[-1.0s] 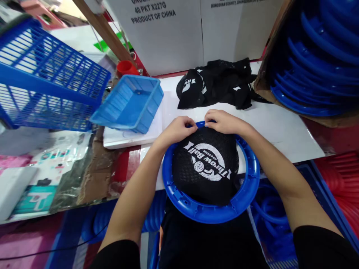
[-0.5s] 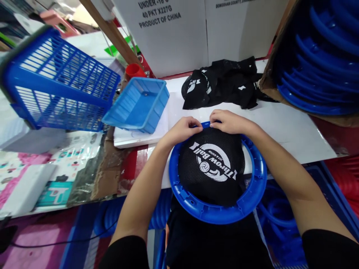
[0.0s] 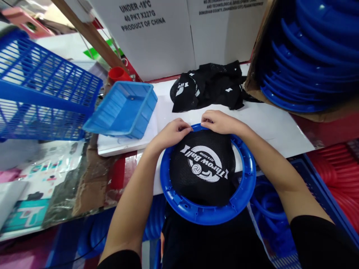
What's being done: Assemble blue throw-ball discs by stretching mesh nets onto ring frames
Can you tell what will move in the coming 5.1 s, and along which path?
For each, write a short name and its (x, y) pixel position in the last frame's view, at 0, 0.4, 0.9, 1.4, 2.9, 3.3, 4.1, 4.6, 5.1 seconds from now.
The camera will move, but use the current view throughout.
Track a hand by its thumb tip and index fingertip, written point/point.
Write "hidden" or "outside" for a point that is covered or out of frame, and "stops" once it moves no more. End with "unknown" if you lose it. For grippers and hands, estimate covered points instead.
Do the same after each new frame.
blue ring frame with black Throw Ball mesh: (208, 173) (208, 165) (215, 140) (211, 153) (215, 159) (216, 160) (216, 157) stops
left hand: (192, 130)/(193, 132) (191, 128)/(190, 125) (185, 127)/(181, 134) (185, 126)/(189, 126) (189, 142)/(185, 142) (184, 137)/(181, 139) (181, 135)/(182, 138) stops
right hand: (202, 124)/(204, 127) (215, 111)/(219, 114) (220, 125)/(225, 123) (214, 143)/(219, 135) (222, 126)/(225, 124) (217, 132)/(217, 133) (219, 126)/(221, 123) (220, 122)/(220, 120) (222, 118)/(223, 117)

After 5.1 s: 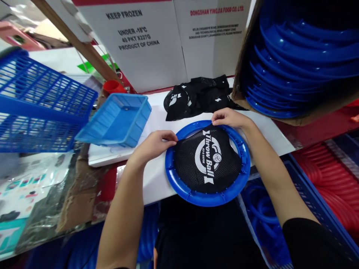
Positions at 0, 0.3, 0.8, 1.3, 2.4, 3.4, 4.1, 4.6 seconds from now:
blue ring frame with black Throw Ball mesh: (208, 162) (211, 165) (212, 168) (201, 167) (201, 171) (204, 171) stops
left hand: (176, 142)/(177, 143) (177, 147)/(180, 150) (180, 150)/(182, 154) (174, 140)/(177, 142) (193, 153)/(184, 144) (181, 136)/(181, 138) (183, 136)/(183, 137) (182, 135)/(184, 135)
right hand: (213, 125)/(213, 124) (214, 128)/(214, 126) (214, 130)/(214, 128) (214, 129)/(214, 129) (205, 142)/(201, 140) (206, 131)/(208, 132) (208, 128)/(210, 132) (207, 128)/(208, 132)

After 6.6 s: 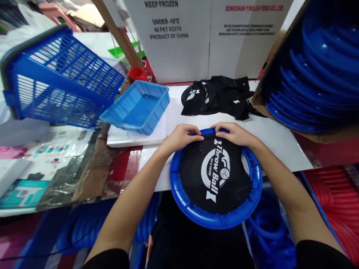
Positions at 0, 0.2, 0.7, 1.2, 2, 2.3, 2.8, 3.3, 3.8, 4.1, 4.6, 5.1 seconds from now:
blue ring frame with black Throw Ball mesh: (216, 177) (215, 176) (215, 176) (216, 177) (216, 175) (216, 176) (216, 175) (216, 174) (215, 174) (215, 171) (210, 166) (209, 165)
left hand: (204, 138)/(200, 138) (203, 134)/(201, 136) (200, 133)/(202, 136) (200, 135)/(202, 137) (203, 132)/(205, 133) (203, 132)/(205, 131) (204, 131)/(202, 126) (202, 132)/(206, 135) (205, 133)/(206, 137) (201, 131)/(200, 134) (196, 133)/(204, 129) (189, 131)/(186, 130)
right hand: (216, 134)/(217, 135) (216, 132)/(217, 133) (216, 131)/(218, 133) (217, 132)/(217, 134) (218, 131)/(219, 132) (217, 131)/(218, 133) (211, 133)/(212, 135) (211, 129)/(212, 131) (212, 131)/(212, 133) (217, 129)/(217, 131) (223, 142)/(228, 141) (224, 148)/(229, 144)

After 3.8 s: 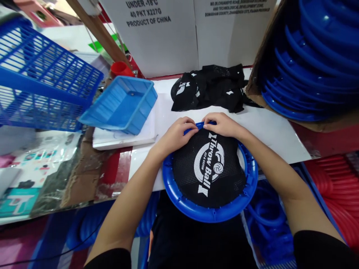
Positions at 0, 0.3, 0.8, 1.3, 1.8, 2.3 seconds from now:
blue ring frame with black Throw Ball mesh: (210, 171) (209, 168) (204, 162) (203, 161) (198, 176) (203, 180)
left hand: (197, 129)/(198, 133) (193, 127)/(192, 130) (187, 129)/(196, 124) (180, 128)/(177, 127) (196, 142)/(195, 137) (192, 136)/(191, 140)
right hand: (204, 126)/(205, 128) (209, 123)/(209, 126) (217, 137)/(222, 135) (218, 144)/(223, 139) (211, 143)/(213, 139) (211, 140)/(211, 140)

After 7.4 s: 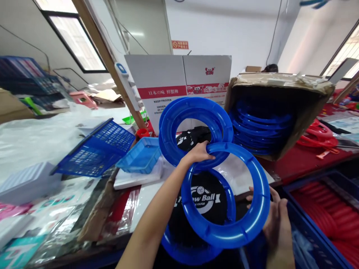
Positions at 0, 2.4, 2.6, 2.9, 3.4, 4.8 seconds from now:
bunch of blue plastic rings: (209, 155) (199, 162) (196, 164) (193, 166) (193, 163) (203, 154)
right hand: (283, 197)/(264, 185) (241, 172)/(242, 165) (229, 159)/(231, 153) (226, 162)/(226, 156) (186, 181)/(188, 170) (197, 185)/(186, 148)

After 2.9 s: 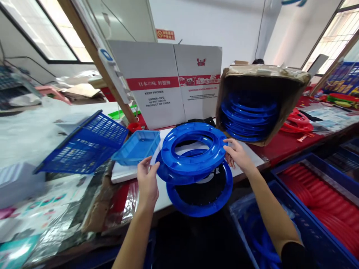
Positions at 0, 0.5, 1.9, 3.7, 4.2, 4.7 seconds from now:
bunch of blue plastic rings: (192, 152) (191, 151) (201, 142) (186, 100) (192, 118) (175, 140)
left hand: (159, 161)/(151, 157) (163, 158)/(161, 155) (174, 140)/(187, 136) (157, 91)/(162, 84) (154, 105)/(160, 102) (159, 114)/(166, 111)
right hand: (222, 146)/(222, 142) (187, 167)/(187, 157) (198, 168)/(183, 137) unknown

